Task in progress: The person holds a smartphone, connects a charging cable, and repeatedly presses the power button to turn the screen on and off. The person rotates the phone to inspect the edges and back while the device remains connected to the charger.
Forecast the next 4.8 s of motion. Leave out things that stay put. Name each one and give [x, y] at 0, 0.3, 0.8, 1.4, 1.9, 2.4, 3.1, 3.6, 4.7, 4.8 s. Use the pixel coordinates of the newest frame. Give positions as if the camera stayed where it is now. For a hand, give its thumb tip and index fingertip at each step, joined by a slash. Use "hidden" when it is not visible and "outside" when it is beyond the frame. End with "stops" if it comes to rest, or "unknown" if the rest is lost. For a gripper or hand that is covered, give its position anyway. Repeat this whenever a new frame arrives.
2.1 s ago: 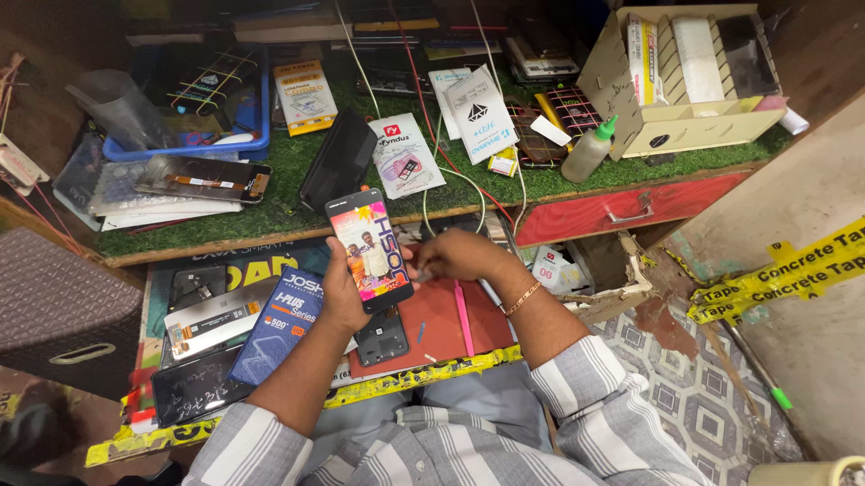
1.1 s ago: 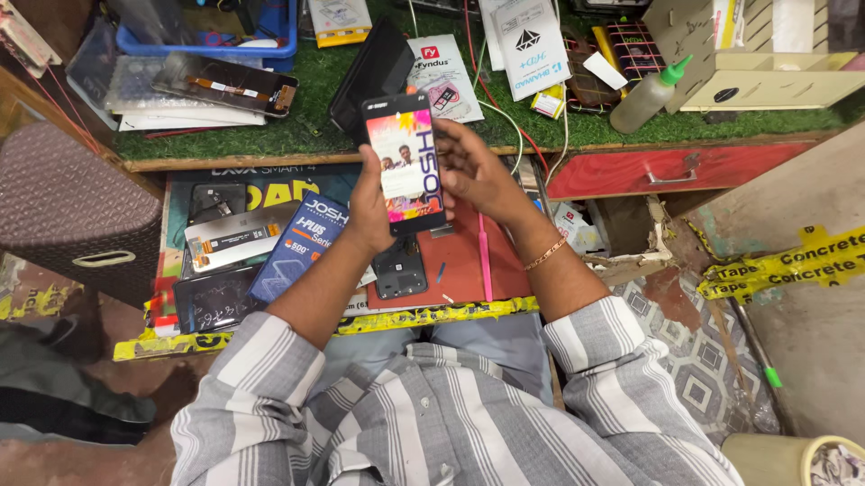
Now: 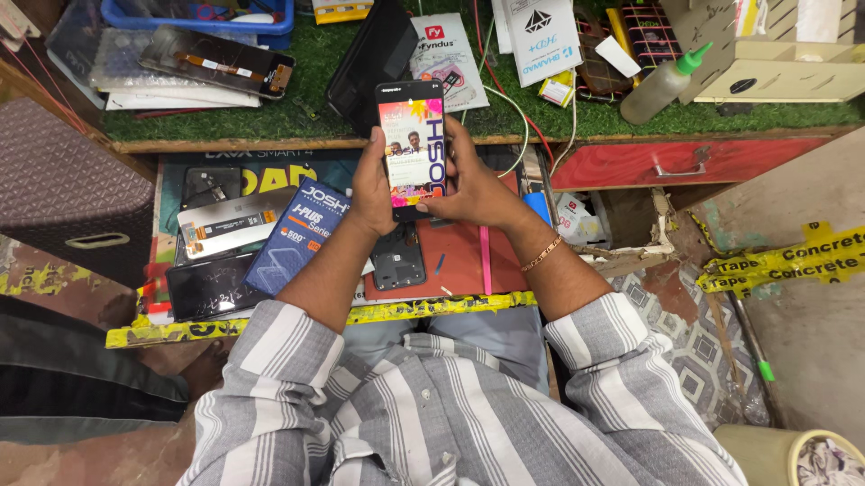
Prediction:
left hand: [372, 126]/[434, 129] [370, 128]/[432, 131] [373, 130]/[435, 138] [366, 130]/[428, 135] [373, 137]/[421, 129] [370, 139]/[414, 133] [369, 138]/[413, 132] [369, 141]/[413, 139] [374, 141]/[437, 149] [374, 141]/[435, 151]
right hand: [424, 209]/[437, 115] [423, 211]/[437, 116] [433, 156]/[424, 130] [438, 157]/[509, 87] [401, 181]/[442, 93] [417, 167]/[433, 110] [405, 181]/[431, 109] [430, 156]/[420, 122] [440, 146]/[429, 127] [443, 142]/[439, 114]

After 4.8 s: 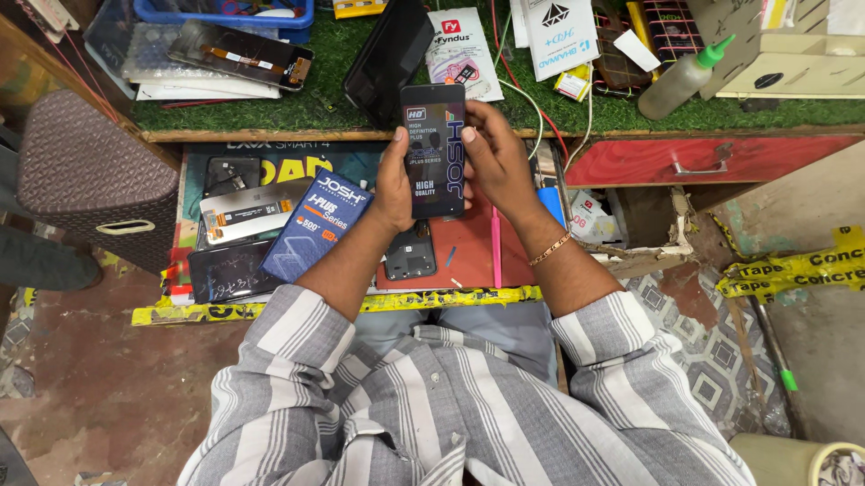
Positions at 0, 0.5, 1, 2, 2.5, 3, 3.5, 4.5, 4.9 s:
left hand: [396, 126]/[457, 138] [384, 118]/[445, 118] [404, 128]/[456, 139] [393, 122]/[457, 133] [395, 122]/[453, 128] [392, 122]/[456, 136] [390, 123]/[455, 132] [389, 120]/[454, 129] [395, 124]/[459, 138]
right hand: [465, 129]/[462, 101] [428, 220]/[449, 103] [436, 177]/[464, 86] [448, 164]/[461, 109] [443, 176]/[450, 115] [458, 159]/[457, 111] [466, 148]/[462, 115] [459, 168]/[446, 131] [530, 97]/[530, 86]

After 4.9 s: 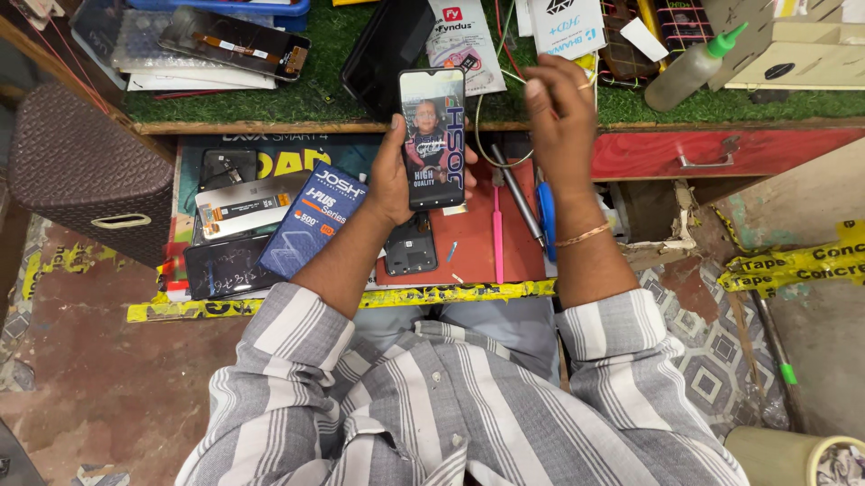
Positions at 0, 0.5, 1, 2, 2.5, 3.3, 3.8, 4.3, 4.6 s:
smartphone with JOSH-printed screen film: [434, 138] [438, 133] [466, 148] [460, 137] [489, 146] [475, 152] [466, 151] [459, 150] [458, 153]
white charging cable: [596, 88] [586, 106] [652, 130] [656, 200] [720, 268] [791, 415] [789, 395] [763, 400] [754, 407]
left hand: [392, 114]/[459, 128] [391, 109]/[470, 112] [417, 123]/[499, 124] [398, 114]/[484, 100] [414, 118]/[507, 101] [399, 133]/[486, 111] [387, 146]/[477, 105] [385, 156]/[470, 106] [386, 163]/[468, 108]
right hand: [533, 85]/[533, 73] [579, 119]/[590, 111] [635, 172]/[649, 164] [692, 343]/[661, 347] [714, 265]/[612, 264] [553, 238]/[565, 222] [559, 220]/[565, 218] [548, 237]/[562, 225] [538, 241]/[558, 231]

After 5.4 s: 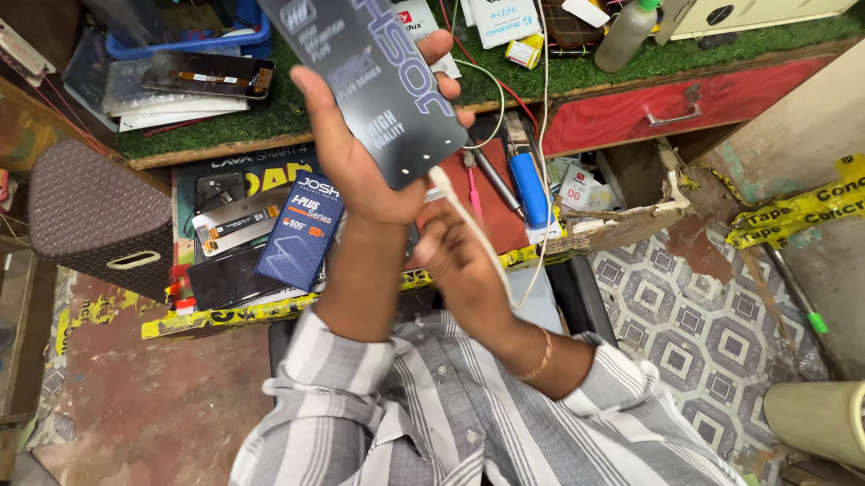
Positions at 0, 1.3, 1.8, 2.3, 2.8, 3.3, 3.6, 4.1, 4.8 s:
smartphone with JOSH-printed screen film: [365, 74] [391, 117] [387, 120] [388, 122] [363, 110] [363, 109] [374, 113] stops
white charging cable: [534, 277] [498, 259] [496, 248] stops
left hand: [293, 80]/[395, 34] [340, 106]/[411, 103] [337, 110]/[409, 107] [338, 113]/[406, 108] [317, 108]/[387, 98] [308, 109]/[383, 94] [320, 108]/[383, 97] stops
right hand: [418, 245]/[421, 227] [391, 134]/[406, 61] [392, 143]/[400, 67] [393, 147]/[402, 68] [382, 150]/[389, 62] [386, 160]/[390, 70] [400, 120]/[404, 75] stops

